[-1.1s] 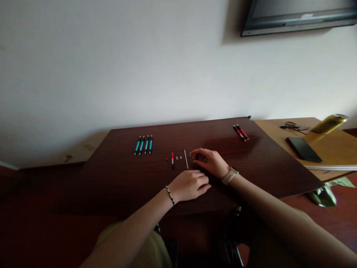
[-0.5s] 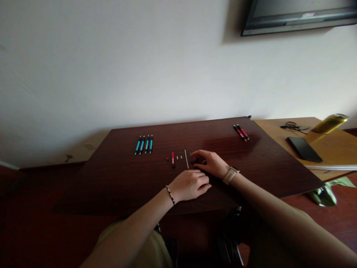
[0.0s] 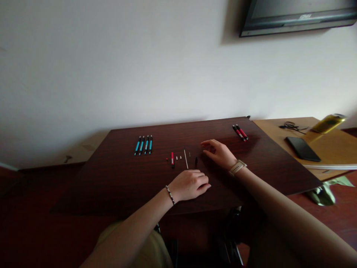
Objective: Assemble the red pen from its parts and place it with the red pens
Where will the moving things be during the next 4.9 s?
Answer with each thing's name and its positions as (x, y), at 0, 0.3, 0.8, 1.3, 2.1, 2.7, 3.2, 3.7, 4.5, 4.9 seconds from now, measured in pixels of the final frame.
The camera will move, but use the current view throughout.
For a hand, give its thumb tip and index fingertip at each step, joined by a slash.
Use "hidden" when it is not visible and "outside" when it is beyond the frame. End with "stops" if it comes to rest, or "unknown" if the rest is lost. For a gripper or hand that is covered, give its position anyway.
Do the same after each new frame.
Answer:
black pen grip section: (196, 162) (196, 162) (196, 162) (197, 161) (194, 158) (192, 156) (193, 159) (187, 155) (190, 156) (190, 157)
silver pen tip: hidden hidden (198, 145) hidden hidden hidden hidden (193, 152) (196, 155) (195, 155)
left hand: (210, 187)/(203, 188) (210, 187)/(204, 188) (196, 163)/(194, 157) (196, 164)/(198, 153) (194, 164)/(196, 160) (193, 159)/(197, 156) (197, 161)/(198, 156) (192, 156)/(191, 154) (194, 158)/(194, 155) (195, 159)/(195, 157)
right hand: (206, 151)/(202, 144) (204, 154)/(199, 150) (202, 154)/(198, 146) (201, 159)/(195, 150) (201, 163)/(192, 154) (198, 157)/(195, 149) (197, 155)/(193, 151) (197, 157)/(194, 153) (197, 155)/(197, 159) (198, 155)/(199, 163)

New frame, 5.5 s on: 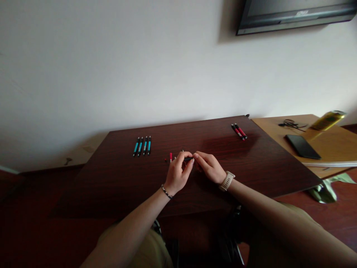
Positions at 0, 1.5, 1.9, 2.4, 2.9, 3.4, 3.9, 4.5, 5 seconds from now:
black pen grip section: (188, 159) (189, 159) (189, 158) (190, 157) (196, 155) (200, 150) (200, 154) stops
silver pen tip: hidden hidden (194, 157) (195, 156) (200, 151) (202, 146) (201, 149) hidden hidden
left hand: (193, 161)/(193, 158) (194, 161)/(194, 159) (192, 160)/(193, 159) (191, 160)/(192, 157) (192, 161)/(193, 156) (201, 171)/(203, 172) (208, 180)/(207, 182) stops
right hand: (195, 155)/(199, 167) (194, 154)/(201, 168) (195, 154)/(201, 165) (196, 153)/(201, 165) (200, 148)/(201, 157) (203, 145)/(202, 147) (200, 151)/(200, 149) (199, 152)/(200, 150) (200, 150)/(201, 144)

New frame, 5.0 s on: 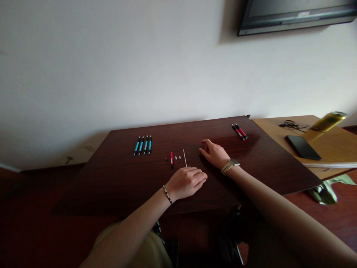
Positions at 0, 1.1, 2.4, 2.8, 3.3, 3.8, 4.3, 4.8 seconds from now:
thin white ink refill: (185, 158) (187, 160) (191, 162) (190, 161) (190, 160) (190, 160) (189, 160) (186, 162)
left hand: (206, 180)/(204, 181) (187, 178)/(193, 174) (194, 180)/(196, 182) (194, 179)/(196, 181) (194, 176)/(195, 178) (193, 176)/(195, 179) (193, 178)/(195, 179) (190, 179)/(193, 180)
right hand: (201, 149)/(201, 143) (204, 150)/(204, 142) (202, 151)/(201, 143) (202, 152)/(200, 144) (198, 157)/(190, 152) (195, 155)/(192, 158) (196, 158)/(190, 158) (196, 158)/(191, 158)

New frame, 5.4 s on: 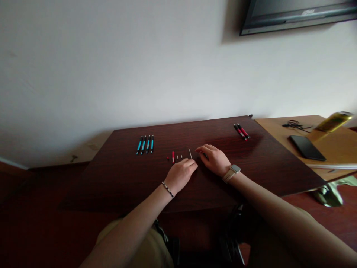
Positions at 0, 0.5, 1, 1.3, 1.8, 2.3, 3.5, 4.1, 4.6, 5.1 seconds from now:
left hand: (194, 168)/(196, 171) (181, 160)/(185, 160) (177, 157)/(179, 157) (178, 156)/(179, 157) (179, 153)/(180, 155) (181, 153)/(182, 155) (182, 154)/(183, 156) (182, 156)/(183, 157) (182, 157)/(183, 158) (179, 158)/(180, 148)

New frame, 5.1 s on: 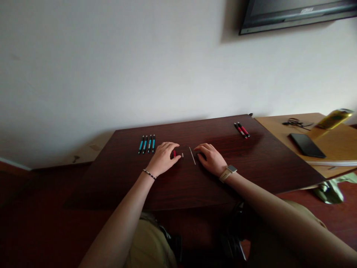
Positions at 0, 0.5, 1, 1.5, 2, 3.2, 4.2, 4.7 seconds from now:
red pen barrel: (175, 154) (175, 156) (178, 153) (188, 156) (191, 157) (183, 146) (181, 150) (183, 151)
left hand: (180, 156)/(180, 147) (176, 166)/(177, 150) (181, 162)/(180, 144) (192, 169)/(187, 150) (195, 171)/(191, 149) (184, 163)/(181, 147) stops
right hand: (200, 154)/(194, 152) (200, 154)/(194, 152) (200, 154)/(194, 151) (195, 158)/(187, 148) (194, 161)/(186, 157) (183, 150)/(182, 136) (181, 155)/(178, 142) (183, 157)/(179, 145)

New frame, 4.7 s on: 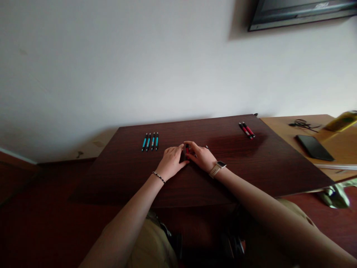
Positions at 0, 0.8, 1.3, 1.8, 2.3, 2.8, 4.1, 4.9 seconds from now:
red pen barrel: (187, 150) (193, 148) (208, 142) (220, 143) (226, 147) (220, 153) (214, 150) (213, 151)
thin white ink refill: (200, 157) (200, 157) (200, 157) (204, 151) (215, 155) (214, 156) (214, 150) (216, 150)
left hand: (188, 161)/(186, 147) (188, 157)/(188, 142) (191, 156)/(194, 150) (199, 158)/(202, 157) (204, 157)/(203, 158) (203, 156)/(201, 158) (201, 154)/(201, 156) (204, 153)/(203, 154)
right hand: (187, 155)/(184, 143) (191, 150)/(192, 140) (208, 138)/(209, 137) (218, 141)/(216, 140) (225, 144)/(222, 143) (220, 148)/(219, 146) (211, 151)/(216, 145) (210, 152)/(215, 148)

